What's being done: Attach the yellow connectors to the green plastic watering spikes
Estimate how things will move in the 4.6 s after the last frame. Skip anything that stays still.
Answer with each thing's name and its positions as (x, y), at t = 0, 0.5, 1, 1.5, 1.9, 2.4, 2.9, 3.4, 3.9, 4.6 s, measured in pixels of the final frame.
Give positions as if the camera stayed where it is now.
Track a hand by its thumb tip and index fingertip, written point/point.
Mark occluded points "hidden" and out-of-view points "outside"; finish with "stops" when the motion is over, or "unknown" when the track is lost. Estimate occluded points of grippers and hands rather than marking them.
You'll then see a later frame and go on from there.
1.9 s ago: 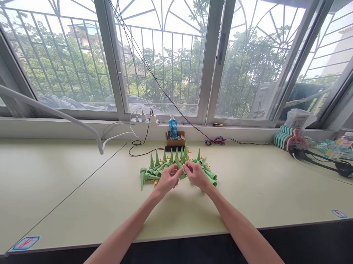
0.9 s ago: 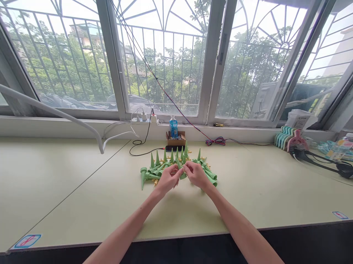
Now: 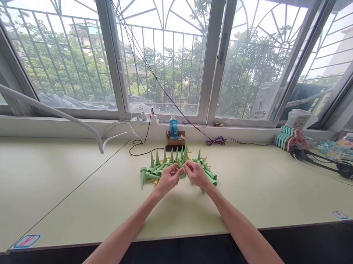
left hand: (185, 169)/(178, 174) (185, 169)/(181, 172) (183, 166)/(181, 171) (182, 166)/(182, 171) (182, 166)/(182, 172) (178, 163)/(182, 173) (181, 164)/(182, 173) (182, 166)/(184, 172) (181, 166)/(184, 172) (179, 162)/(180, 173)
right hand: (184, 165)/(189, 172) (184, 165)/(188, 172) (183, 165)/(185, 171) (182, 167)/(185, 174) (180, 168)/(185, 174) (176, 174)/(186, 176) stops

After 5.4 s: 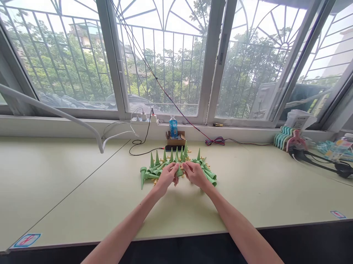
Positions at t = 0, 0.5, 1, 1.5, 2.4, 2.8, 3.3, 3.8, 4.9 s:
right hand: (183, 164)/(187, 173) (184, 164)/(187, 171) (182, 166)/(183, 168) (176, 177)/(175, 168) (178, 178)/(175, 168) (178, 179)/(175, 170) stops

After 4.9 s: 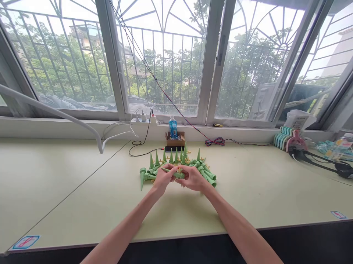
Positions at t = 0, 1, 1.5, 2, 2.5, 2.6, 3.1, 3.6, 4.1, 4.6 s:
small yellow connector: (179, 171) (180, 167) (180, 167) (179, 173) (177, 177) stops
left hand: (180, 167)/(175, 172) (178, 164)/(175, 166) (177, 162)/(176, 166) (177, 163)/(180, 163) (179, 165)/(182, 163) (179, 165)/(182, 164) (179, 166)/(182, 165) stops
right hand: (178, 181)/(174, 172) (178, 177)/(177, 169) (176, 175)/(178, 167) (177, 174)/(178, 171) (174, 178)/(179, 178) stops

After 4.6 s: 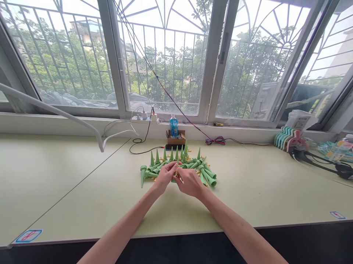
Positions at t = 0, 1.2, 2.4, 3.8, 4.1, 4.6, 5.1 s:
green plastic watering spike: (174, 175) (177, 180) stops
small yellow connector: (176, 177) (182, 182) (184, 184) stops
left hand: (180, 164)/(183, 165) (181, 171)/(181, 169) (180, 169)/(179, 172) (182, 171)/(182, 173) (183, 171)/(183, 172) (182, 169)/(183, 171) (182, 170)/(181, 175)
right hand: (176, 176)/(178, 178) (188, 161)/(188, 167) (184, 170)/(183, 173) (186, 164)/(185, 168) (185, 165)/(183, 168) (183, 165)/(182, 169) (182, 168)/(181, 172)

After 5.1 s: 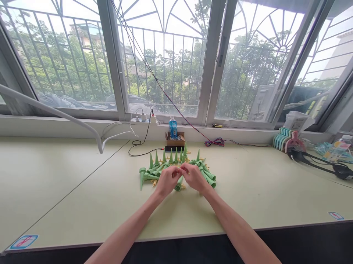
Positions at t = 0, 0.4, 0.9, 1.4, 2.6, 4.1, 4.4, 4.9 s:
small yellow connector: (183, 187) (183, 187) (183, 187) (183, 187) (183, 187) (184, 187) (183, 181) (181, 176)

